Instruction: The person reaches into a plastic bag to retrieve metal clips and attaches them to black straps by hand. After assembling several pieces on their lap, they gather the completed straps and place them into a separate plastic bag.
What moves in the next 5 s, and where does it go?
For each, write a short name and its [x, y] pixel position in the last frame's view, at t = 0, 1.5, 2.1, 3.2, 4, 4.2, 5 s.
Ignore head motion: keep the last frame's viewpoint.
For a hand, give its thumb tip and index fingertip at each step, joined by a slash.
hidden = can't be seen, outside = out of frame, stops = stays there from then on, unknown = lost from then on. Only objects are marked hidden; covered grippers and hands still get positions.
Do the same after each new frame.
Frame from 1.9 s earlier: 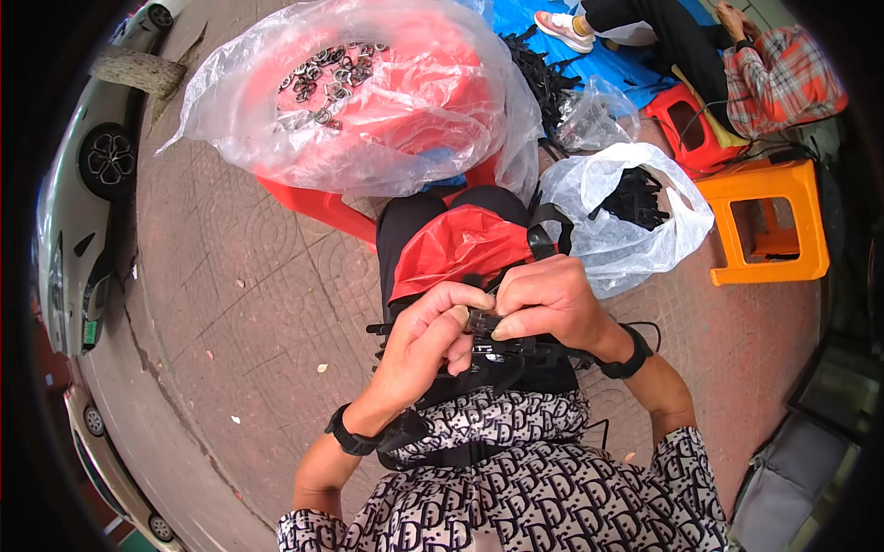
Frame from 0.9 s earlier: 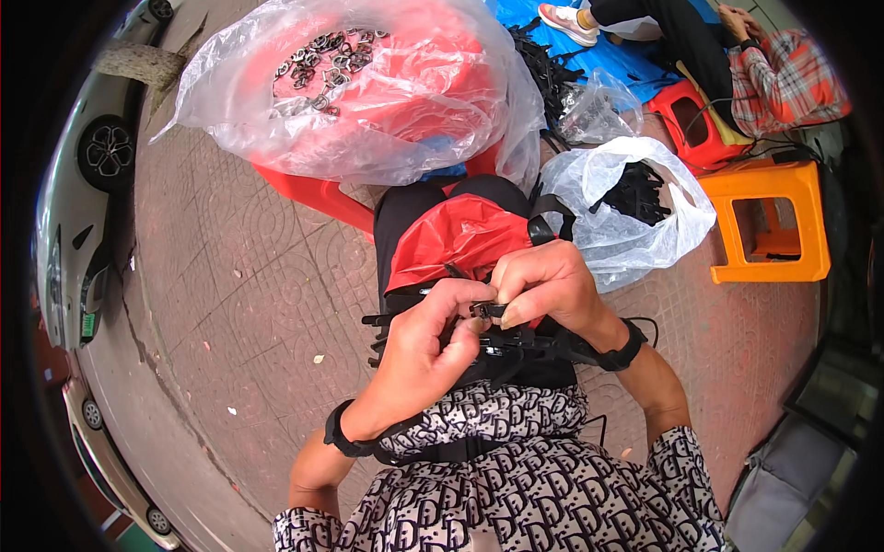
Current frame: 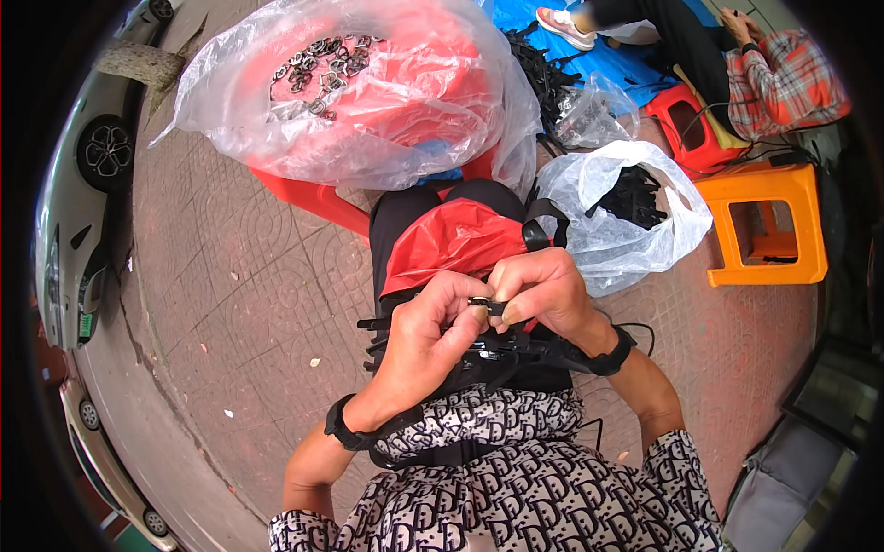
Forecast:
black strap with metal buckle: [489, 305] [446, 322] [454, 289] [474, 281] [475, 293] stops
left hand: [477, 313]/[483, 297] [439, 315]/[446, 303] [466, 296]/[471, 277] [471, 302]/[480, 289] [460, 299]/[465, 289] [459, 300]/[462, 286] [478, 321]/[477, 320]
right hand: [506, 313]/[506, 314] [464, 319]/[468, 315] [487, 277]/[471, 249] [486, 276]/[475, 273] [492, 296]/[488, 287] [489, 291]/[476, 273] [478, 313]/[481, 289]

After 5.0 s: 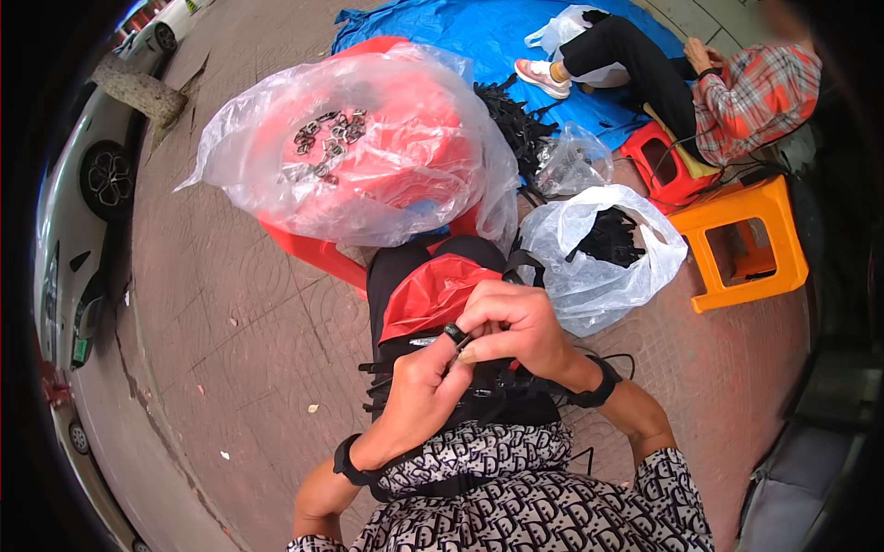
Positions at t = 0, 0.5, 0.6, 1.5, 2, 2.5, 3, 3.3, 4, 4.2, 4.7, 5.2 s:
black strap with metal buckle: [459, 335] [514, 345] [560, 231] hidden hidden hidden hidden hidden hidden hidden hidden hidden
black strap: hidden hidden hidden [473, 334] [485, 320] [454, 334] [452, 335] [463, 339] [466, 333] [465, 333] [461, 344] [463, 354]
small metal buckle: hidden hidden hidden hidden hidden hidden hidden hidden [434, 328] [434, 328] [450, 333] [455, 348]
left hand: [467, 360]/[466, 359] [477, 354]/[494, 360] [448, 339]/[471, 346] [476, 363]/[464, 368] [457, 353]/[472, 371] [427, 336]/[443, 349] [428, 337]/[425, 329] [451, 340]/[453, 338] [425, 327]/[438, 321] [430, 332]/[436, 326] [441, 344]/[440, 334] [451, 353]/[453, 339]
right hand: [466, 353]/[468, 332] [514, 312]/[522, 302] [546, 201]/[556, 193] [487, 330]/[471, 306] [505, 295]/[510, 288] [485, 338]/[470, 316] [491, 347]/[485, 329] [475, 340]/[460, 316] [477, 343]/[464, 320] [474, 346]/[459, 322] [470, 346]/[450, 324] [474, 360]/[454, 336]

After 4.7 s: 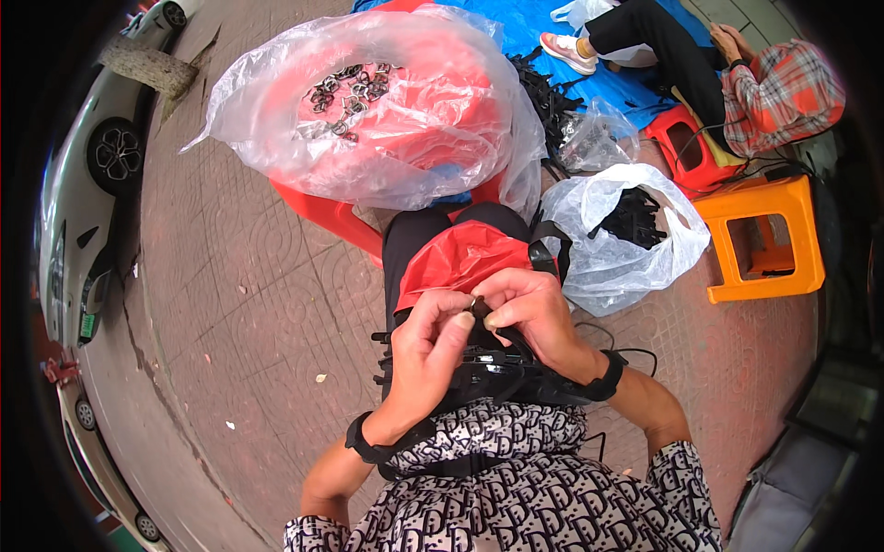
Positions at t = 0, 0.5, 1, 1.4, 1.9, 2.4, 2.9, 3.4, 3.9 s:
black strap: [483, 316] [485, 327] [479, 313] [466, 305] [488, 307] [479, 331] [484, 339] [495, 342] [505, 324]
small metal buckle: [472, 304] [477, 320] [471, 306] [475, 308] [482, 312] [482, 330] [486, 338] [478, 343] [486, 319]
left hand: [463, 315]/[462, 304] [473, 325]/[475, 310] [465, 313]/[469, 293] [477, 319]/[477, 302] [494, 329]/[487, 310] [486, 341]/[487, 314] [487, 352]/[492, 325] [496, 355]/[497, 329] [497, 334]/[498, 308]
right hand: [493, 319]/[473, 294] [496, 334]/[476, 307] [496, 326]/[492, 322] [488, 305]/[488, 302] [498, 297]/[505, 296] [504, 334]/[519, 323] [502, 347]/[521, 347] [516, 355]/[525, 355] [521, 347]/[525, 335]

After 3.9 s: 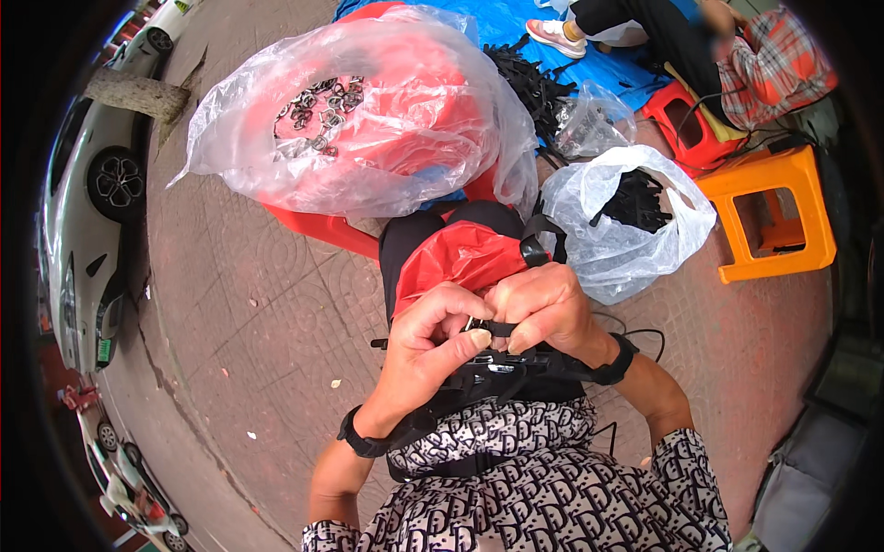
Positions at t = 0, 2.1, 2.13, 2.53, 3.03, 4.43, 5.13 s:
black strap: [493, 328] [491, 308] [491, 309] [494, 310] [493, 313] [499, 322] [497, 332]
small metal buckle: [474, 324] [476, 304] [476, 304] [486, 308] [488, 310] [495, 325] [488, 328]
left hand: [486, 338]/[485, 313] [474, 314]/[478, 290] [475, 315]/[478, 290] [483, 315]/[488, 292] [484, 317]/[489, 294] [493, 336]/[496, 315] [485, 342]/[493, 318]
right hand: [511, 351]/[515, 337] [505, 332]/[513, 317] [505, 332]/[513, 317] [504, 332]/[521, 319] [503, 336]/[521, 325] [513, 334]/[511, 322] [510, 337]/[508, 322]

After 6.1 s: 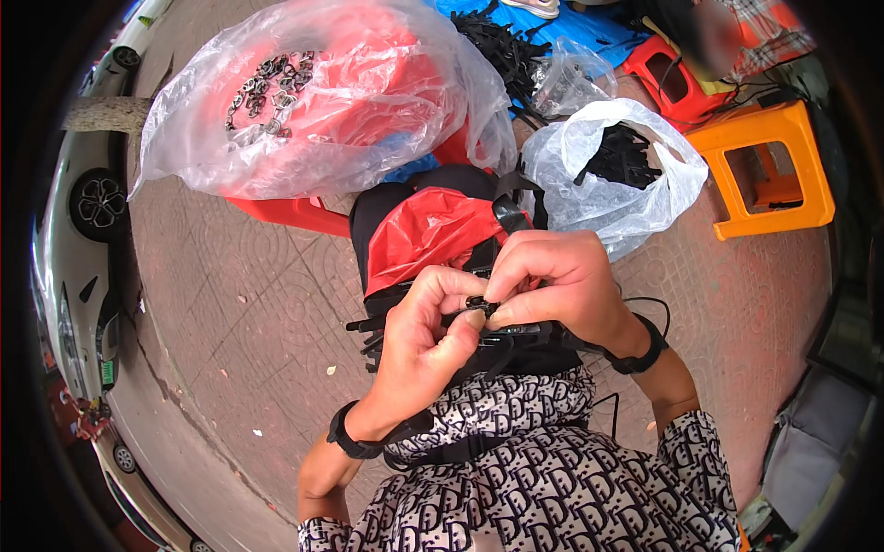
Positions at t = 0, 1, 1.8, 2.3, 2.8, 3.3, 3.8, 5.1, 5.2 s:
black strap: [485, 306] [481, 309] [479, 306] [476, 317] [474, 327] [473, 332] [467, 330] [461, 323] [462, 323]
small metal buckle: [477, 304] [472, 306] [475, 301] [469, 315] [467, 323] [466, 326] [460, 327] [453, 319] [453, 319]
left hand: [470, 315]/[475, 292] [471, 316]/[477, 296] [467, 294]/[468, 301] [467, 329]/[468, 299] [465, 331]/[470, 310] [462, 327]/[468, 321] [461, 337]/[467, 320] [456, 326]/[460, 305] [455, 328]/[459, 305]
right hand: [501, 309]/[500, 293] [502, 307]/[496, 296] [482, 318]/[477, 290] [489, 326]/[477, 297] [492, 327]/[487, 317] [489, 331]/[486, 323] [485, 326]/[485, 321] [477, 326]/[473, 310] [478, 326]/[472, 311]

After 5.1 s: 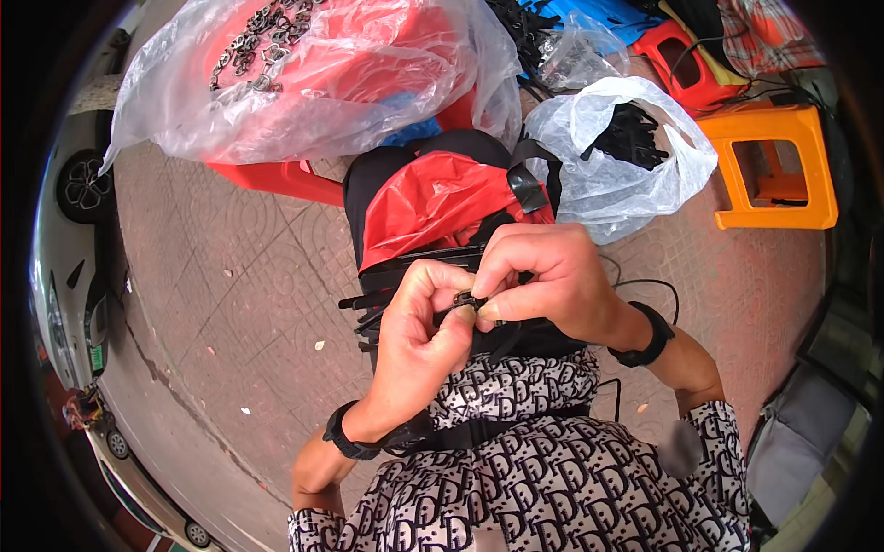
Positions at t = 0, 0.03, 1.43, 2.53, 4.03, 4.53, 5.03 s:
black strap: [474, 304] [474, 304] [458, 328] [461, 317] [444, 292] [459, 281] [439, 258]
small metal buckle: [464, 299] [464, 300] [459, 319] [452, 314] [454, 275] [446, 268] [442, 267]
left hand: [467, 308]/[472, 284] [466, 309]/[471, 284] [470, 341]/[462, 302] [454, 325]/[461, 299] [427, 270]/[455, 256] [446, 283]/[449, 261] [437, 275]/[429, 251]
right hand: [491, 308]/[488, 290] [493, 308]/[487, 291] [491, 326]/[485, 312] [482, 315]/[481, 307] [475, 287]/[467, 268] [472, 284]/[460, 272] [467, 302]/[453, 258]

